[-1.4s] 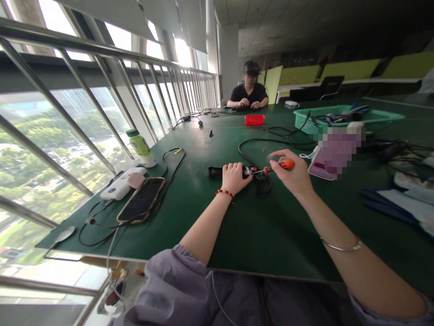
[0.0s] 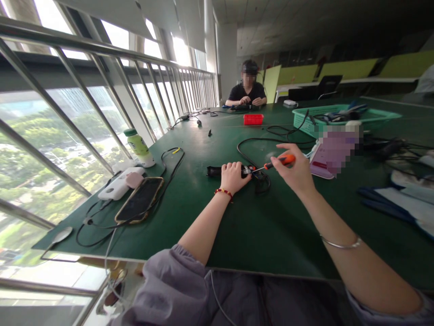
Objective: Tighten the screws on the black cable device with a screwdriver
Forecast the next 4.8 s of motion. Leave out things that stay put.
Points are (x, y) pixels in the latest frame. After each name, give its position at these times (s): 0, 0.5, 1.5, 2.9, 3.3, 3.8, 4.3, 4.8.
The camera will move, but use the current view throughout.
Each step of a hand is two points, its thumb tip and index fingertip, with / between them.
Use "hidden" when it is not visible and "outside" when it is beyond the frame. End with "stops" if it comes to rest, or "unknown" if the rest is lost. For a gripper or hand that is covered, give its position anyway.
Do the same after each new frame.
right hand: (270, 160)/(275, 148) (265, 166)/(267, 150) (270, 160)/(268, 164) (269, 162)/(269, 160) (266, 163)/(270, 154) (266, 164)/(275, 145) (289, 145)/(274, 140) (297, 144)/(277, 149)

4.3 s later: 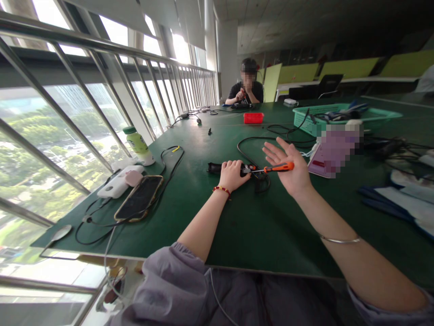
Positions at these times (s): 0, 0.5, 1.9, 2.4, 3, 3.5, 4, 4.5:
orange-handled screwdriver: (273, 168) (276, 169) (278, 166) (275, 165) (272, 166) (272, 164) (270, 160) (268, 159)
right hand: (289, 143)/(274, 138) (297, 142)/(277, 147) (287, 153)/(283, 157) (282, 155)/(275, 163) (279, 156)/(273, 166) (276, 157)/(276, 155) (270, 158)/(276, 148) (270, 160)/(276, 146)

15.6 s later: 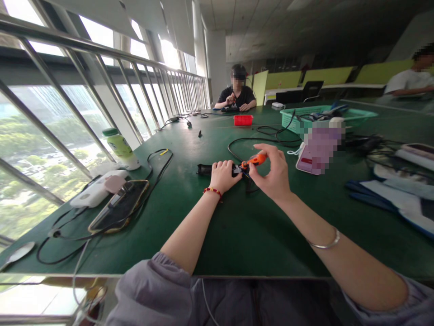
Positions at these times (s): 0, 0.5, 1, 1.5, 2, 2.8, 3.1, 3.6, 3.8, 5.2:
right hand: (252, 165)/(253, 149) (252, 166)/(253, 151) (252, 165)/(253, 150) (250, 164)/(252, 153) (250, 162)/(251, 160) (253, 162)/(255, 151) (255, 163)/(259, 143) (254, 163)/(257, 145) (250, 162)/(253, 154) (250, 163)/(252, 155)

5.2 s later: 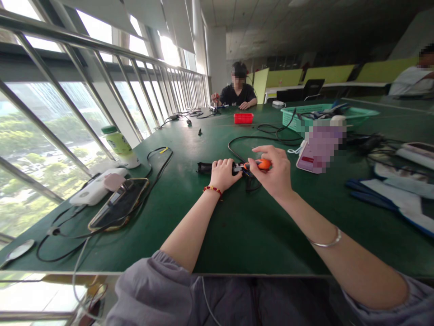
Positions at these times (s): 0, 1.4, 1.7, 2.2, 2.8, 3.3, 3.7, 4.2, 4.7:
left hand: (241, 171)/(234, 166) (182, 154)/(204, 139) (181, 156)/(205, 140) (233, 158)/(225, 144) (229, 158)/(228, 165) (232, 160)/(229, 169) (233, 160)/(230, 170) (233, 161)/(230, 170) (230, 160)/(230, 158)
right hand: (250, 161)/(253, 154) (251, 160)/(253, 157) (254, 163)/(257, 147) (252, 164)/(256, 151) (256, 164)/(260, 153) (264, 163)/(266, 149) (263, 165)/(265, 148) (262, 164)/(264, 150) (261, 162)/(263, 155)

